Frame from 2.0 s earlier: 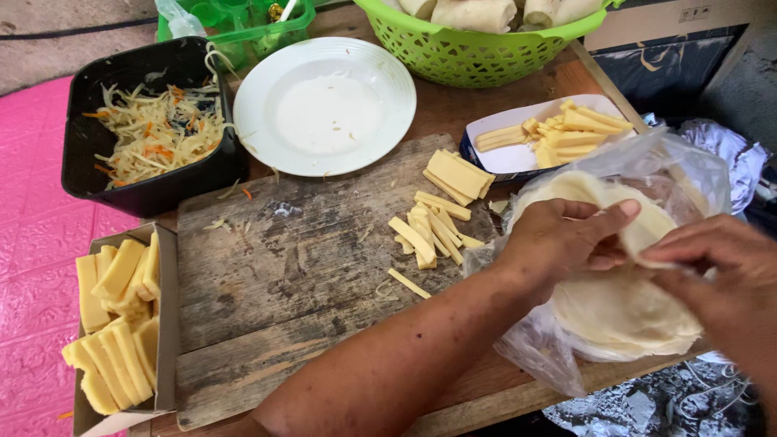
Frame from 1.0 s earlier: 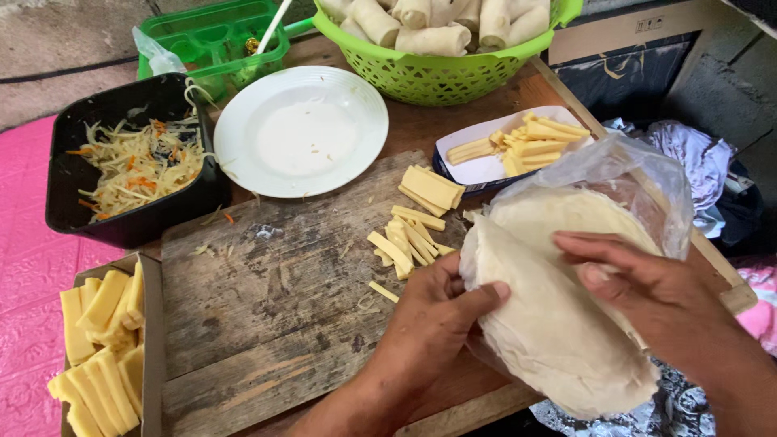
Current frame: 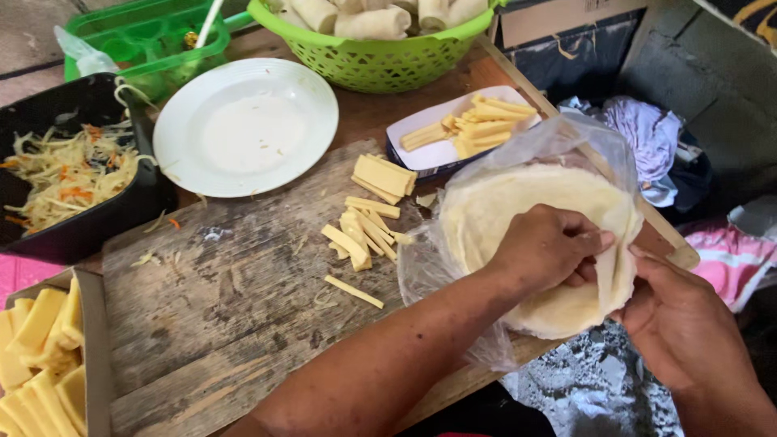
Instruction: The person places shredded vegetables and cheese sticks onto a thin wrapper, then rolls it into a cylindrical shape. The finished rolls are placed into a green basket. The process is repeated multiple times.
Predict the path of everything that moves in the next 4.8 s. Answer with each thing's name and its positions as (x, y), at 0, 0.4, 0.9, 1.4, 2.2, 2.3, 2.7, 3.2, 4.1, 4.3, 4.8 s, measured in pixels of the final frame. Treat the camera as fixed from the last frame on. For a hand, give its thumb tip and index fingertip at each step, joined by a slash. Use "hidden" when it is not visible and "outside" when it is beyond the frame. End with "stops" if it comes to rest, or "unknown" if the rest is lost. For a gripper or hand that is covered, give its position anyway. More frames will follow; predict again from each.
thin spring roll wrapper: (595, 249) (602, 257) (605, 259) (596, 252) (593, 257) (592, 258) (590, 257) (575, 250) (575, 242) (569, 236) (537, 224)
left hand: (611, 240)/(600, 252) (605, 238)/(596, 249) (606, 243)/(605, 258) (586, 231)/(577, 243) (585, 231)/(568, 214) (583, 231)/(568, 213) (570, 235)/(588, 229) (552, 247)/(564, 236) (548, 246)/(571, 219) (552, 235)/(550, 212) (484, 209)/(480, 188)
right hand: (635, 251)/(600, 237) (625, 259)/(617, 253) (614, 272)/(623, 275) (626, 265)/(631, 254) (612, 248)/(612, 250) (613, 250)/(614, 249) (614, 251)/(611, 238) (603, 267)/(599, 243) (605, 252)/(600, 222) (592, 248)/(598, 225) (576, 254)/(595, 217)

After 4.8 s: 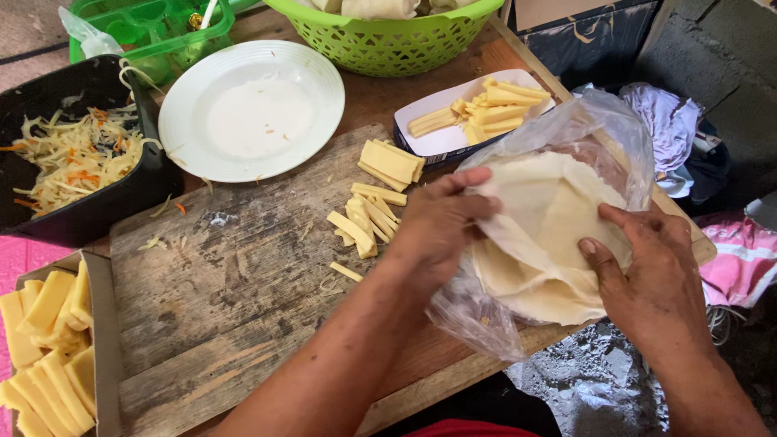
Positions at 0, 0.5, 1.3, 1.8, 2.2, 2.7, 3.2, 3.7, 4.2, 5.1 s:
thin spring roll wrapper: (544, 216) (305, 166) (212, 212) (222, 290) stops
pinch of shredded vegetables: hidden hidden hidden hidden hidden hidden outside outside (93, 380) (24, 420)
left hand: (491, 200)/(487, 178) (305, 141)/(315, 84) (144, 259)/(161, 225) (241, 371)/(241, 360) (236, 391)/(233, 375) (271, 363)/(273, 362) (272, 339)/(275, 335) (249, 371)/(241, 361) (225, 374)/(206, 364) (240, 370)/(215, 361)
right hand: (584, 248)/(604, 210) (589, 228)/(610, 187) (265, 223)/(262, 222) (320, 292)/(300, 291) (224, 207)/(207, 210) (107, 182)/(93, 139) (48, 148)/(47, 134) (150, 222)/(149, 213) (246, 305)/(218, 307) (342, 247)/(347, 219)

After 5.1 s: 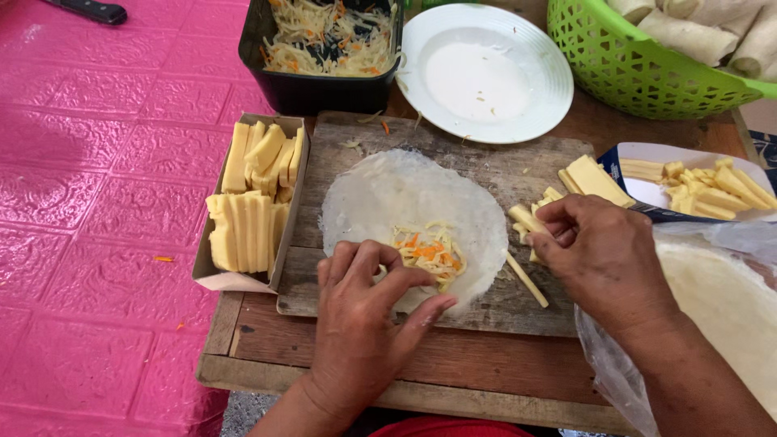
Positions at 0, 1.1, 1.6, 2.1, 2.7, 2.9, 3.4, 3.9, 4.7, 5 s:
thin spring roll wrapper: (414, 228) (414, 228) (414, 228) (414, 228) (414, 214) (411, 212) (415, 217) (410, 207) (426, 206) (431, 207)
cheese stick: (527, 220) (549, 236) (440, 202) (421, 255) hidden hidden hidden hidden hidden hidden
cheese stick: (537, 228) (546, 277) (578, 252) (568, 242) stops
left hand: (445, 299)/(429, 280) (539, 253)/(527, 255) (434, 224)/(421, 214) (425, 308)/(416, 283) (407, 222)/(396, 218) (410, 214)/(400, 213) (421, 251)/(407, 236) (407, 234)/(399, 211) (425, 251)/(424, 228) (424, 253)/(422, 241)
right hand: (535, 239)/(548, 217) (564, 249)/(549, 242) (572, 251)/(595, 237) (448, 262)/(441, 249) (446, 225)/(439, 206) (429, 249)/(425, 213) (430, 265)/(436, 234) (430, 253)/(422, 218) (454, 256)/(446, 205) (496, 228)/(489, 218)

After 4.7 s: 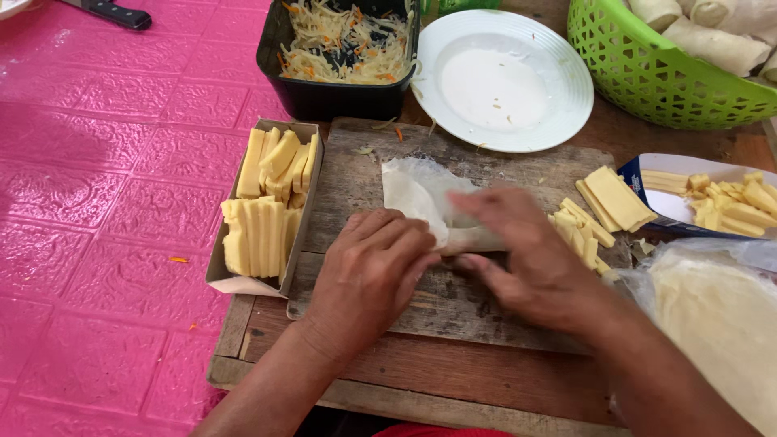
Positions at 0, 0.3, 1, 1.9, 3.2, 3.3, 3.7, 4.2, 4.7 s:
thin spring roll wrapper: (431, 212) (437, 212) (422, 210) (428, 183) (419, 200) (420, 202) (432, 201) (441, 174) (439, 176)
left hand: (429, 258)/(428, 236) (428, 260)/(427, 248) (422, 257)/(417, 232) (428, 218)/(436, 182) (406, 222)/(414, 200) (405, 220)/(416, 197) (425, 191)/(425, 182) (434, 137)/(418, 137) (431, 179)/(412, 130)
right hand: (459, 264)/(451, 212) (503, 235)/(496, 225) (442, 258)/(446, 222) (507, 127)/(471, 111) (474, 186)/(407, 179) (466, 182)/(406, 178) (466, 182)/(445, 150) (440, 185)/(444, 117) (464, 155)/(455, 140)

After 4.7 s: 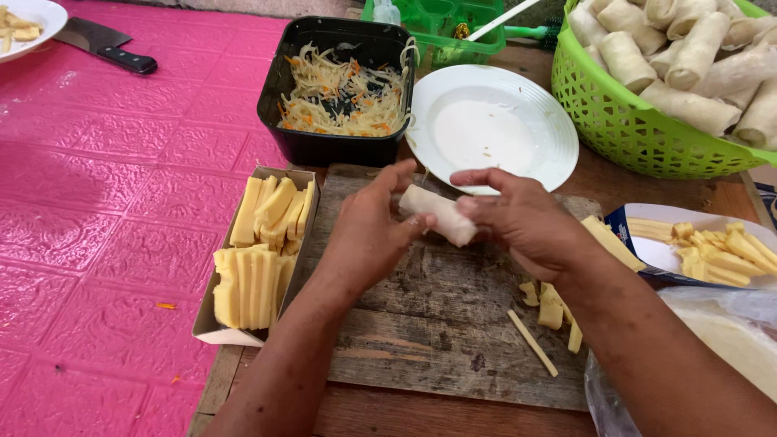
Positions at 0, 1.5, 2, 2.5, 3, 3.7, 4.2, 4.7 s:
stack of round wrappers: (734, 346) (743, 406) (760, 403) (679, 336) stops
thin spring roll wrapper: (437, 215) (572, 196) stops
thin spring roll wrapper: hidden hidden (760, 406) outside (731, 308) (408, 224) (421, 263) (410, 253)
left hand: (429, 220)/(411, 170) (579, 292)/(583, 283) outside outside/(760, 391) (745, 416)/(685, 316) (378, 247)/(390, 241) (417, 331)/(415, 322) (420, 337)/(410, 326)
right hand: (462, 197)/(453, 181) (742, 321)/(756, 312) outside outside outside/(776, 256) (473, 202)/(473, 195) (498, 262)/(504, 245) (432, 139)/(437, 136)

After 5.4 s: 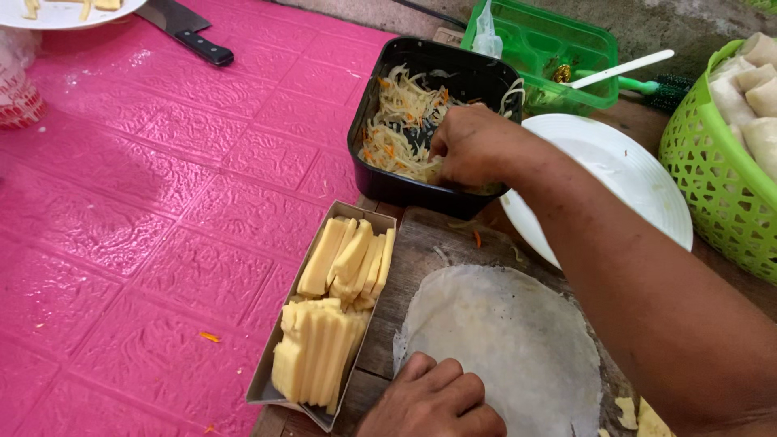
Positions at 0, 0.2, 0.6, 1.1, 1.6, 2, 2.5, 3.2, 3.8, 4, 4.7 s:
thin spring roll wrapper: (500, 350) (500, 350) (500, 350) (500, 350) (500, 350) (500, 350) (500, 350) (500, 350) (500, 350) (500, 350) (516, 343)
pinch of shredded vegetables: hidden hidden (439, 165) (483, 101) (495, 373) (500, 389) (499, 399) (514, 422) (514, 422) (514, 422) hidden
cheese stick: hidden hidden hidden hidden hidden hidden hidden hidden (641, 382) (501, 410) hidden
left hand: outside/(477, 436) outside/(478, 436) outside/(485, 434) outside outside outside outside outside outside outside (508, 358)/(486, 341)
right hand: (439, 178)/(433, 159) (444, 179)/(429, 159) (443, 185)/(430, 158) (487, 125)/(486, 94) (517, 373)/(491, 341) (530, 368)/(504, 354) (524, 378)/(491, 365) (620, 389)/(613, 370) (651, 426)/(664, 398) (533, 426)/(526, 406) (515, 418)/(518, 367)

